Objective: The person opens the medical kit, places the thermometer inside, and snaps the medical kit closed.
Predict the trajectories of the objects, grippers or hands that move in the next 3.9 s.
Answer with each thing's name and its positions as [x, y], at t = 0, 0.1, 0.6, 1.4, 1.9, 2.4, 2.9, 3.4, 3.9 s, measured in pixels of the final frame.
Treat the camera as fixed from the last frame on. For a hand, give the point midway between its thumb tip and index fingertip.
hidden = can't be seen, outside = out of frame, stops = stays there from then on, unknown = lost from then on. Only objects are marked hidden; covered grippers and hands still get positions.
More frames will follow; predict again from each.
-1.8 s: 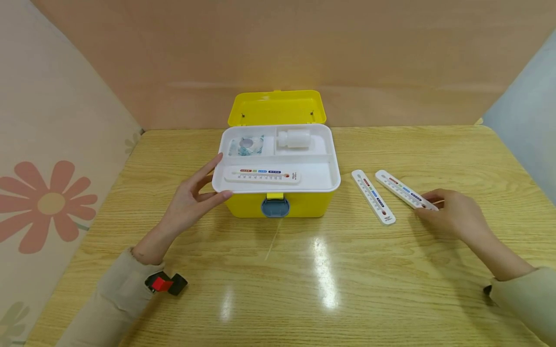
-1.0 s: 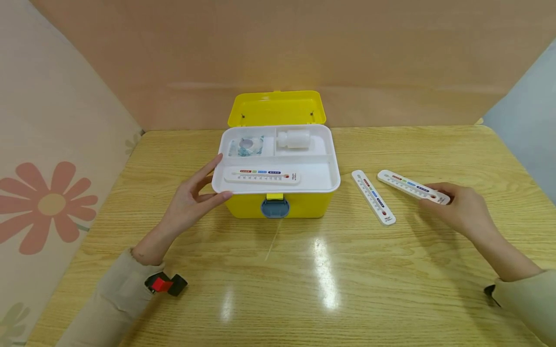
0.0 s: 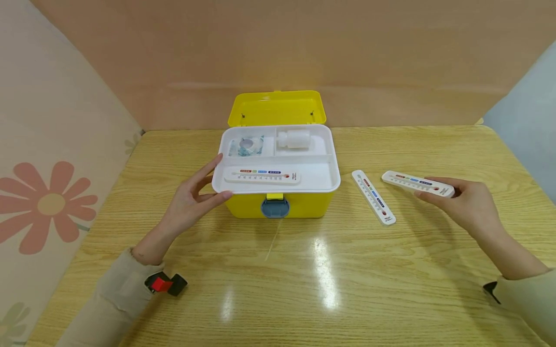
white thermometer: [418, 184] [417, 185] [416, 178] [412, 160] [405, 155] [386, 151] [368, 152] [341, 153] [319, 153]
right hand: [430, 188] [430, 188] [428, 182] [429, 166] [421, 162] [403, 157] [385, 158] [356, 158] [333, 156]

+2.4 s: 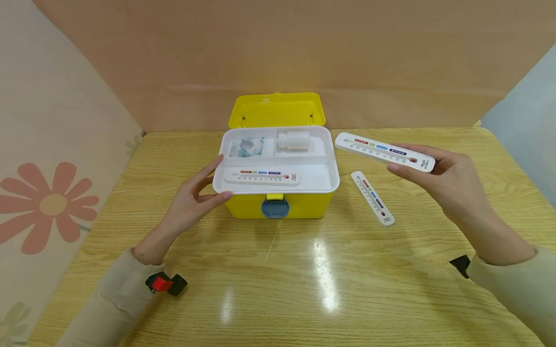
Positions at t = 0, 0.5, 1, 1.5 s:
white thermometer: [385, 152] [367, 153] [340, 155] [318, 154]
right hand: [401, 159] [383, 159] [355, 159] [332, 157]

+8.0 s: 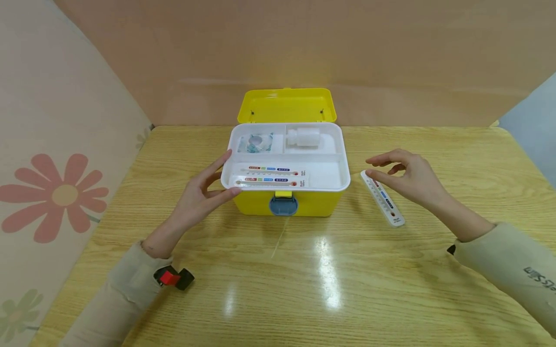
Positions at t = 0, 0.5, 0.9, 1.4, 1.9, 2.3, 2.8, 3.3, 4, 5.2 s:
white thermometer: [382, 199] [382, 199] [382, 199] [382, 199] [382, 198] [382, 198] [383, 196] [387, 191] [391, 191] [398, 176]
right hand: [374, 168] [379, 175] [382, 184] [384, 194] [387, 204] [387, 204] [393, 204] [396, 196] [397, 194] [408, 181]

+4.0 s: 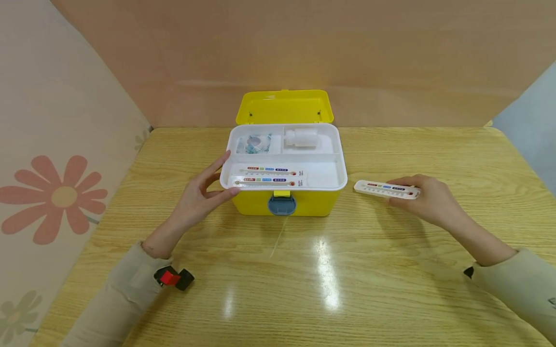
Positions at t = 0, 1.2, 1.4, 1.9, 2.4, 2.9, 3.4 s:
white thermometer: [387, 190] [394, 176] [396, 171] [399, 162] [386, 151] [363, 148] [332, 149]
right hand: [394, 193] [404, 181] [405, 176] [407, 166] [394, 156] [372, 152] [341, 154]

